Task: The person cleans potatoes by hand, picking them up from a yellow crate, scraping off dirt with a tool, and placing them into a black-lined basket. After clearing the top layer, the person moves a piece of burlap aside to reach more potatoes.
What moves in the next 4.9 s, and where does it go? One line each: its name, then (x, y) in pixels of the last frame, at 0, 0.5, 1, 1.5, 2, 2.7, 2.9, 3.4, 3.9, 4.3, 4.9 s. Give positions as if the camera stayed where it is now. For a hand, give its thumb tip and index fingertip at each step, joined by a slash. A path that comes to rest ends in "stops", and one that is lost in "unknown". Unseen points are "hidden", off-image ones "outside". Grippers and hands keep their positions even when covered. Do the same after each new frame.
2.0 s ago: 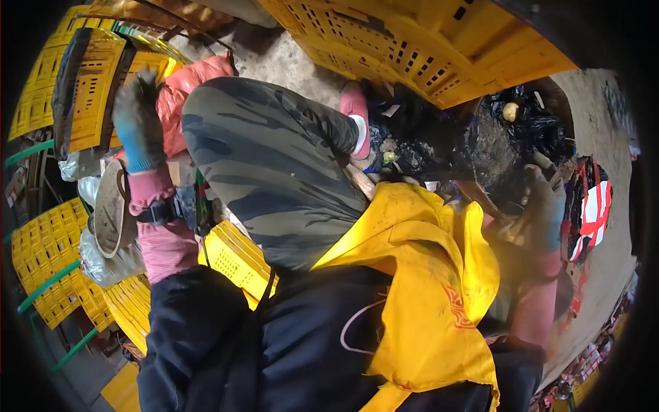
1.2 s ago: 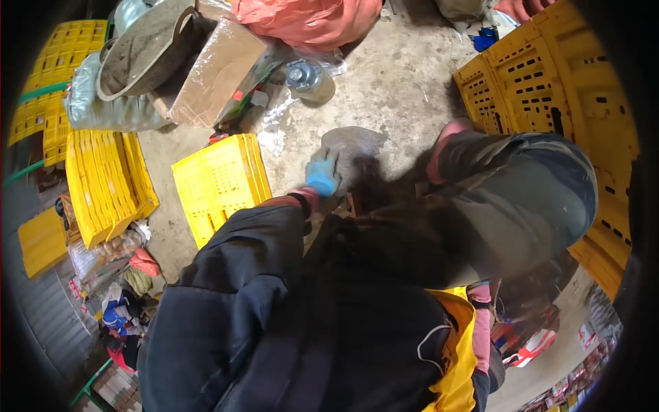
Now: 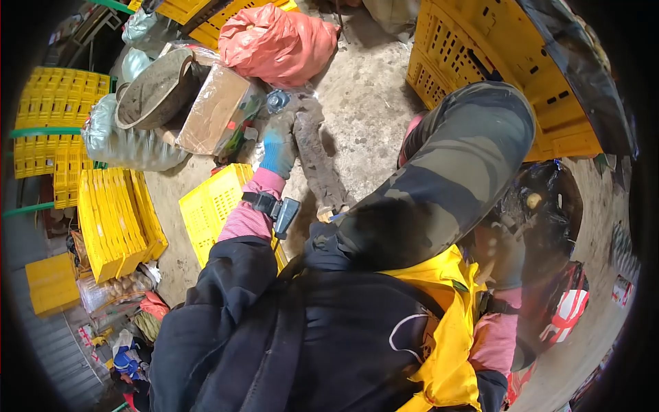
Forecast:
gray-brown cloth rag: (314, 149) outside (351, 57) hidden hidden hidden hidden hidden hidden hidden hidden
wooden-handled scraping knife: hidden hidden (532, 265) (532, 236) (548, 216) (552, 209) (548, 218) (548, 198) (548, 206) (544, 205) (534, 205)
left hand: (290, 114)/(300, 107) outside (313, 4)/(314, 7) unknown
right hand: (504, 230)/(505, 219) (523, 237)/(526, 221) (532, 252)/(536, 242) (535, 217)/(536, 210) (547, 201)/(546, 194) (548, 200)/(547, 191) (543, 207)/(545, 197) (542, 194)/(542, 184) (542, 204)/(542, 193) (536, 204)/(537, 195) (524, 208)/(528, 193)

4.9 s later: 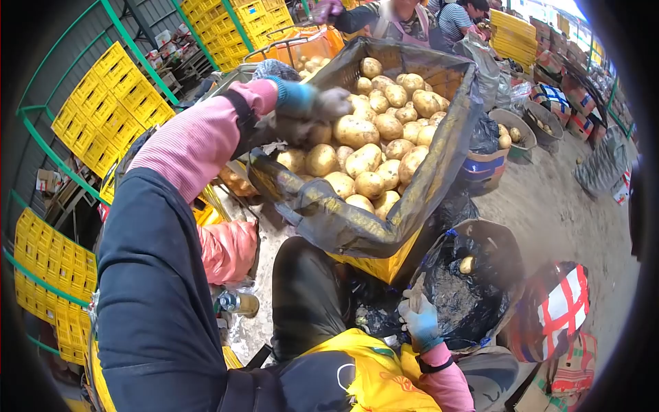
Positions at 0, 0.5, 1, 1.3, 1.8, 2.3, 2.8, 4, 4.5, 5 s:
gray-brown cloth rag: (307, 118) (382, 127) (435, 97) (406, 109) (335, 118) (304, 115) (310, 106) (276, 111) (193, 214) hidden
wooden-handled scraping knife: (415, 299) (414, 300) (417, 288) (413, 295) (410, 300) (407, 301) (409, 298) (406, 307) (416, 310) (447, 336)
left hand: (334, 116)/(344, 110) (394, 132)/(397, 131) (427, 98)/(424, 94) (373, 116)/(379, 115) (351, 113)/(361, 103) (298, 125)/(304, 113) (325, 100)/(328, 94) (239, 93)/(256, 82) (165, 205)/(168, 200) (251, 243)/(247, 230)
right hand: (402, 309)/(405, 294) (402, 309)/(406, 300) (405, 298)/(409, 290) (402, 307)/(408, 296) (399, 309)/(404, 299) (397, 309)/(401, 297) (398, 310)/(402, 300) (396, 319)/(406, 303) (404, 319)/(414, 308) (444, 321)/(441, 318)

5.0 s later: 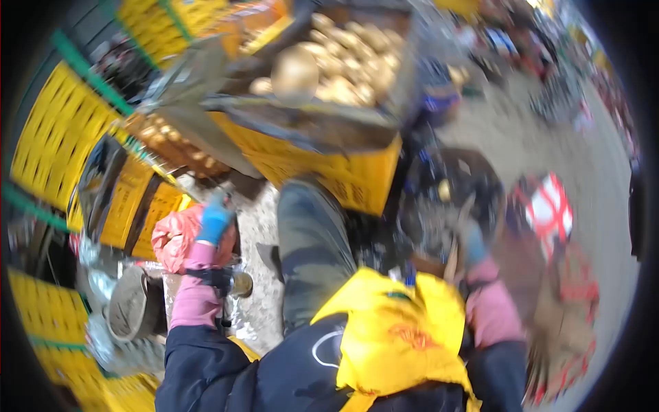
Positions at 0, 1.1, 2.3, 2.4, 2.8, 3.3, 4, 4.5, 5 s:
wooden-handled scraping knife: (458, 235) (538, 212) (466, 220) (449, 226) (446, 225) (446, 234) (475, 235) (520, 227) (557, 218)
large yellow potato: (444, 191) (454, 196) (457, 208) (455, 205) (452, 212) (446, 208) (334, 74) (456, 54) hidden
left hand: (236, 202)/(228, 191) (456, 205)/(449, 191) (446, 224)/(450, 177) (442, 220)/(450, 174) (433, 224)/(449, 183) (426, 218)/(441, 180) (275, 74)/(364, 78) (507, 98)/(507, 97) (449, 185)/(449, 181)
right hand: (450, 221)/(447, 220) (541, 200)/(534, 202) (458, 230)/(473, 203) (452, 240)/(463, 211) (452, 243)/(454, 220) (451, 245)/(452, 223) (464, 241)/(469, 220) (518, 208)/(520, 192) (571, 214)/(564, 201)

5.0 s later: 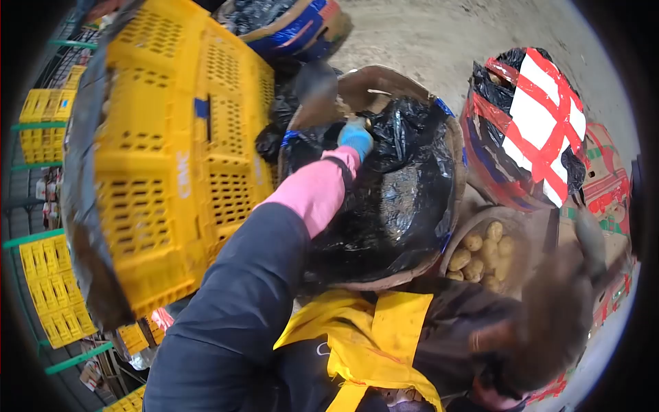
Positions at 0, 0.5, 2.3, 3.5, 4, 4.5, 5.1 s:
wooden-handled scraping knife: (551, 309) (549, 307) (537, 267) (564, 304) (516, 277) (424, 254) (315, 316)
small yellow potato: hidden (359, 130) (517, 278) hidden hidden hidden hidden
round dirt-spotted potato: hidden hidden hidden hidden (351, 136) (352, 183) (237, 316)
black plastic liner: (381, 191) (381, 191) (376, 215) (379, 196) stops
left hand: (367, 132)/(367, 123) (373, 133)/(354, 118) (355, 212)/(364, 200) (358, 134)/(349, 133) (357, 138)/(350, 129) (325, 158)/(345, 160) (267, 341)/(204, 280)
right hand: (598, 299)/(591, 237) (582, 298)/(569, 246) (521, 284)/(528, 248) (514, 289)/(532, 233) (482, 292)/(504, 220) (389, 288)/(414, 226) (300, 332)/(302, 293)

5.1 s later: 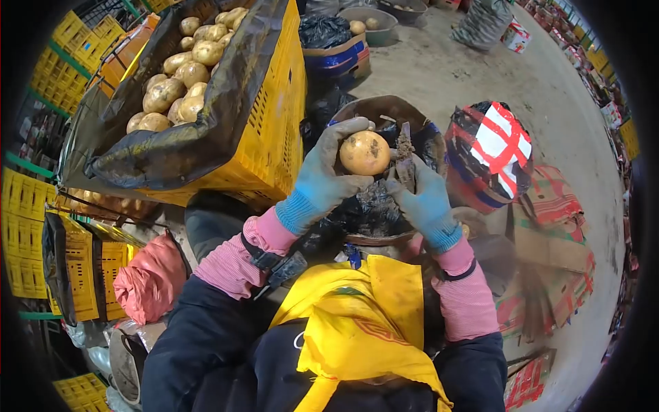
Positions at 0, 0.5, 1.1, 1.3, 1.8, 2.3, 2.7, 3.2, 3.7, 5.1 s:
wooden-handled scraping knife: (406, 165) (368, 172) (485, 170) (496, 210) (404, 196) (435, 173) (458, 155) (456, 154) (476, 149) (433, 201)
round dirt-spotted potato: (364, 153) (346, 162) (471, 175) (483, 229) hidden hidden hidden hidden hidden hidden
black plastic liner: (371, 201) (371, 201) (371, 201) (378, 190) (361, 194) (375, 184) (384, 176) (397, 186) (395, 186) (380, 204)
round cardboard box with blue tape: (383, 170) (383, 170) (383, 170) (383, 170) (383, 170) (381, 171) (380, 171) (386, 177) (379, 185) (362, 192)
left hand: (373, 183)/(360, 120) (349, 185)/(346, 136) (347, 179)/(342, 152) (332, 211)/(326, 181) (325, 193)/(322, 180) unknown
right hand: (391, 183)/(396, 155) (370, 187)/(373, 155) (469, 184)/(469, 162) (487, 218)/(489, 197) (400, 211)/(404, 185) unknown

